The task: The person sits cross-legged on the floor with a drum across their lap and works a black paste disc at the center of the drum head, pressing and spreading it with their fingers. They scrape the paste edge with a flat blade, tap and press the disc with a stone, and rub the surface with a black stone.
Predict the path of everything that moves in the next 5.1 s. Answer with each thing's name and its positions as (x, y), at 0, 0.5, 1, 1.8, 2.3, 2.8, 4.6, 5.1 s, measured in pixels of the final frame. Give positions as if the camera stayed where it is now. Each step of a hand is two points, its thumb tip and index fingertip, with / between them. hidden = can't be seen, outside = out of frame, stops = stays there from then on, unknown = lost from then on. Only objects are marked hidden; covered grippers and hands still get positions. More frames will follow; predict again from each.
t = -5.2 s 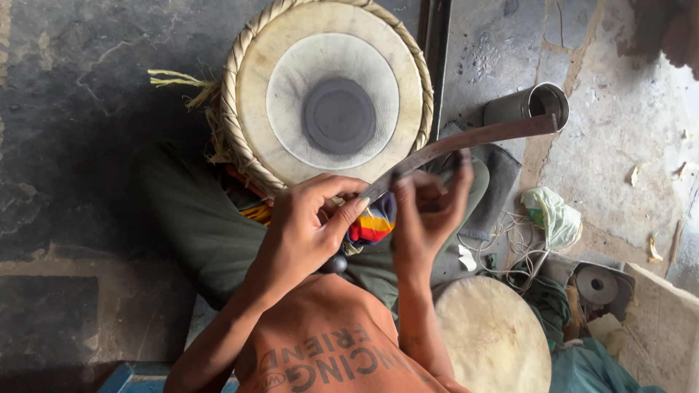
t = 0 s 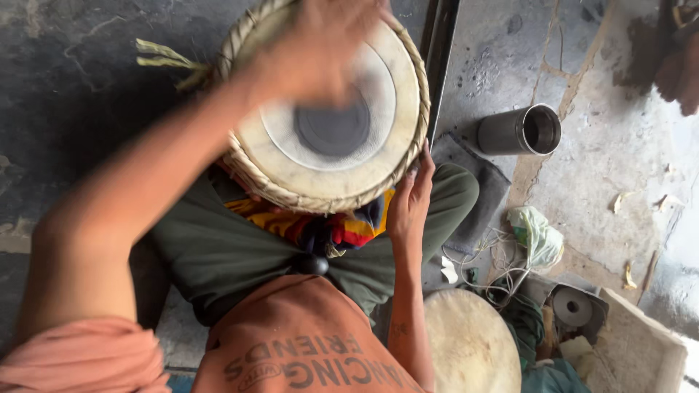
tabla drum with braided rim: (323, 104) (325, 102) (361, 95) (364, 92) (348, 105) (344, 102) (326, 104) (326, 105)
right hand: (407, 170)/(423, 142) (437, 90)/(455, 60) (367, 69)/(374, 21) (327, 138)/(310, 85) (324, 123)/(308, 68) (339, 66)/(338, 1) (428, 91)/(425, 64) (442, 88)/(435, 59)

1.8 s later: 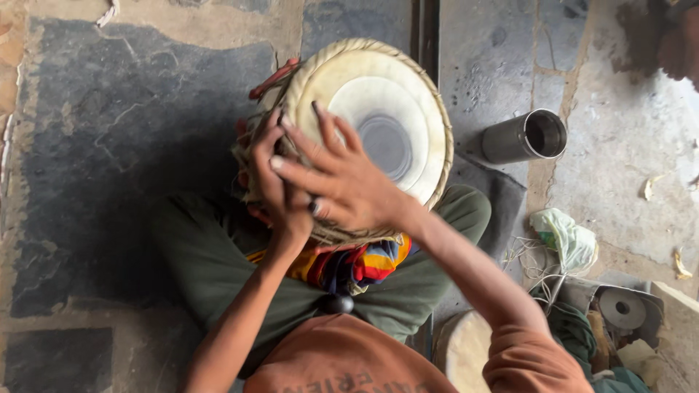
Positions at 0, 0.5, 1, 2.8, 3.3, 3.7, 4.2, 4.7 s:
tabla drum with braided rim: (355, 140) (343, 152) (339, 151) (326, 147) (326, 149) (322, 147) (322, 146) (326, 150)
left hand: (295, 158)/(280, 127) (271, 193)/(252, 164) (278, 194)/(258, 168) (484, 254)/(489, 193) (430, 207)/(444, 172) unknown
right hand: (331, 181)/(307, 137) (326, 168)/(303, 122) (331, 114)/(320, 59) (420, 119)/(413, 95) (433, 115)/(422, 90) (424, 108)/(412, 90) (426, 118)/(422, 97) (427, 126)/(427, 98)

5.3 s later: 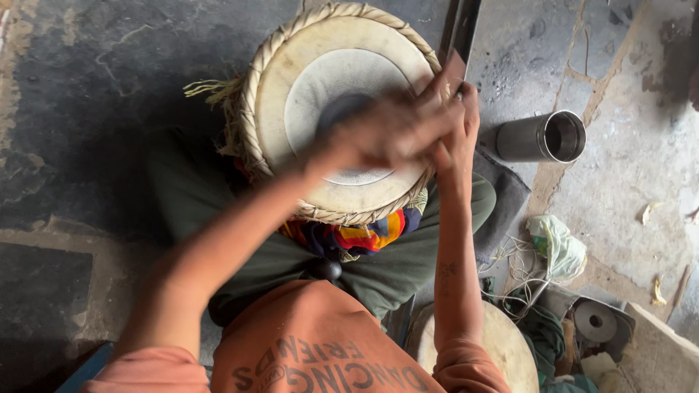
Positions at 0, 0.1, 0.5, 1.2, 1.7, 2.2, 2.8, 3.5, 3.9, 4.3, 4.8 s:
tabla drum with braided rim: (341, 114) (344, 114) (345, 112) (348, 111) (367, 106) (392, 106) (391, 101) (345, 123) (336, 120) stops
smooth black stone: (325, 270) (325, 270) (325, 270) (325, 270) (325, 270) (325, 270) (325, 270) (330, 270) (333, 271) (335, 271) (382, 229)
left hand: (440, 150)/(470, 98) (470, 221)/(504, 164) (393, 114)/(401, 99) (272, 109)/(245, 61) (295, 116)/(287, 75) (360, 102)/(333, 54) (345, 96)/(328, 68) (302, 188)/(249, 168) (307, 190)/(252, 171) (304, 202)/(263, 185) (389, 256)/(372, 198)
right hand: (457, 106)/(459, 86) (455, 111)/(457, 89) (457, 107)/(450, 93) (431, 99)/(459, 60) (307, 132)/(305, 69) (383, 103)/(397, 56) (373, 78)/(377, 28) (339, 263)/(338, 259) (326, 285)/(320, 261) (337, 278)/(337, 242) (396, 225)/(401, 192)

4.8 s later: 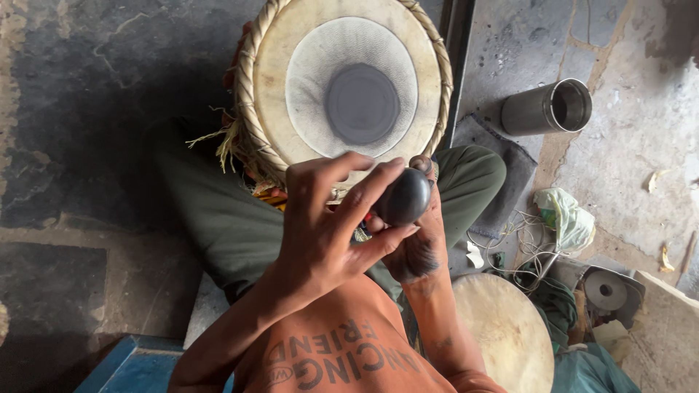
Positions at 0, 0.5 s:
smooth black stone: (403, 196) (385, 219)
left hand: (407, 227)/(391, 167) (378, 246)/(406, 233)
right hand: (411, 198)/(414, 165) (437, 164)/(413, 153)

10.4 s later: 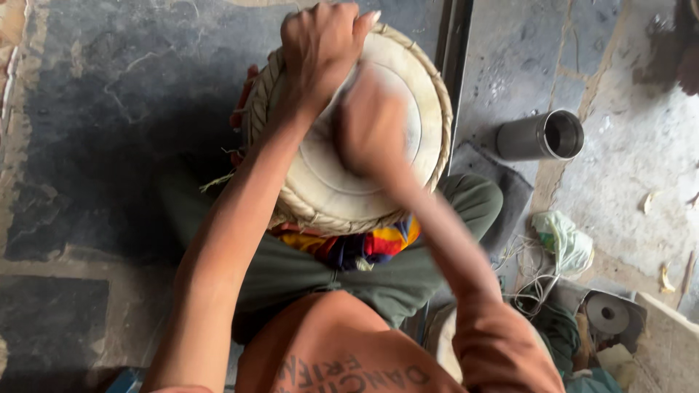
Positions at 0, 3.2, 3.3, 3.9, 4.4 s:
smooth black stone: hidden (423, 88) (418, 99) (498, 173) (501, 169)
left hand: (381, 4)/(355, 14) (359, 11)/(340, 11) (359, 16)/(340, 16) (349, 18)/(332, 25) (395, 171)/(385, 102)
right hand: (358, 100)/(360, 94) (433, 59)/(419, 69) (462, 39)/(436, 51) (562, 155)/(544, 149) (562, 168)/(544, 143)

